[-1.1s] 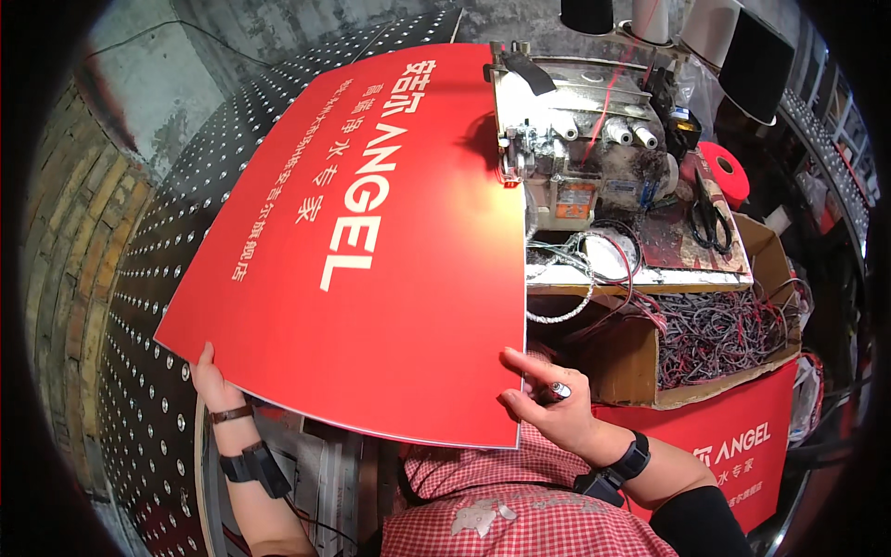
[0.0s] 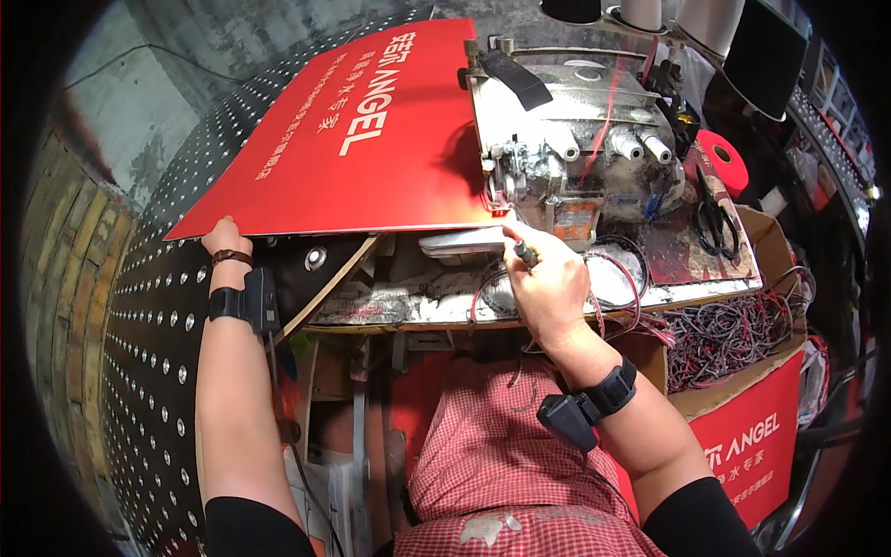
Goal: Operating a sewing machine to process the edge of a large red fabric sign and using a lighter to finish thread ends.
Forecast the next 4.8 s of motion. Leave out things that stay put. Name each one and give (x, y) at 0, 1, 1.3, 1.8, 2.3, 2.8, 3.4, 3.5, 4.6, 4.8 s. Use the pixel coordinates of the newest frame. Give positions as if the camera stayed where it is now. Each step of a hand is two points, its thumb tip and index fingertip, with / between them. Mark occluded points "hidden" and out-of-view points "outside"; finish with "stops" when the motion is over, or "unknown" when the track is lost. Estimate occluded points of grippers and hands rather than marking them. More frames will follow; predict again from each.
large red printed mat: (369, 136) (298, 338) (285, 387) (316, 363) (318, 334) (327, 263) (333, 166) (327, 163) (279, 355) (294, 397)
lighter: (526, 255) (537, 232) (503, 277) (524, 329) (534, 384) (553, 412) (540, 286) (533, 279) (492, 357) (529, 212)
left hand: (225, 215)/(218, 205) (183, 420)/(200, 400) (184, 480)/(191, 450) (198, 460)/(208, 431) (174, 442)/(185, 423) (192, 362)/(198, 351) (213, 250)/(206, 241) (212, 247)/(205, 238) (172, 495)/(172, 480) (176, 522)/(166, 500)
right hand: (513, 249)/(513, 220) (479, 242)/(493, 224) (471, 289)/(483, 237) (492, 324)/(500, 278) (498, 376)/(510, 328) (508, 404)/(511, 368) (514, 280)/(514, 269) (511, 272)/(510, 261) (432, 344)/(450, 376) (482, 214)/(481, 204)

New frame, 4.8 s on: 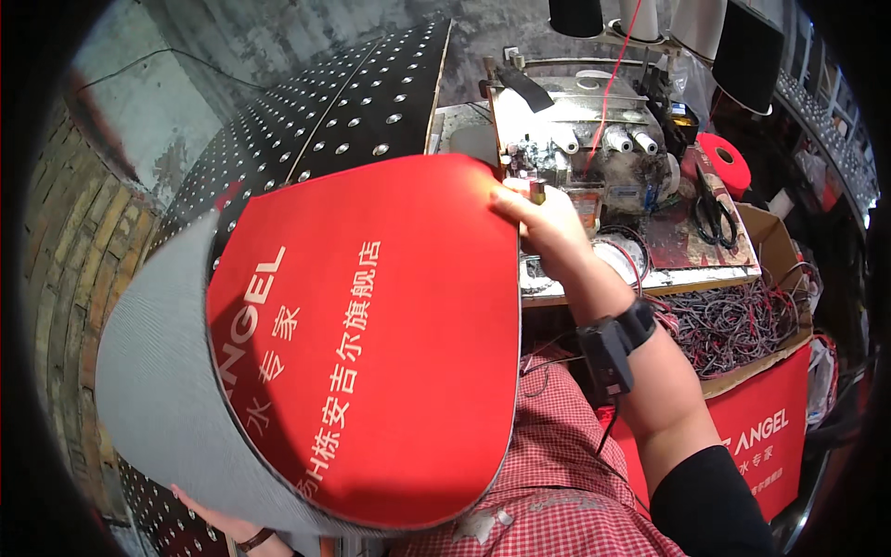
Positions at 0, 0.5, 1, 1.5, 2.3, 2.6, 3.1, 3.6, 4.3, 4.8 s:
large red printed mat: (327, 355) (324, 392) (329, 333) (337, 289) (358, 292) (362, 260) (372, 219) (379, 166) (365, 139) (361, 132)
lighter: (536, 195) (527, 243) (544, 368) (543, 382) (540, 405) (554, 406) (571, 399) (583, 370) (579, 356) (525, 277)
left hand: (182, 495)/(174, 475) (192, 535)/(179, 517) (200, 473)/(214, 443) (218, 425)/(191, 392) (260, 469)/(260, 449) (262, 422)/(258, 407) (257, 328)/(251, 316) (273, 238)/(270, 231) (259, 201)/(261, 199) (431, 189)/(457, 185)
right hand: (497, 196)/(496, 191) (505, 251)/(506, 223) (502, 375)/(510, 316) (504, 395)/(500, 344) (502, 412)/(506, 355) (511, 411)/(511, 360) (529, 391)/(519, 363) (544, 356)/(536, 334) (544, 353)/(534, 338) (513, 286)/(503, 280)

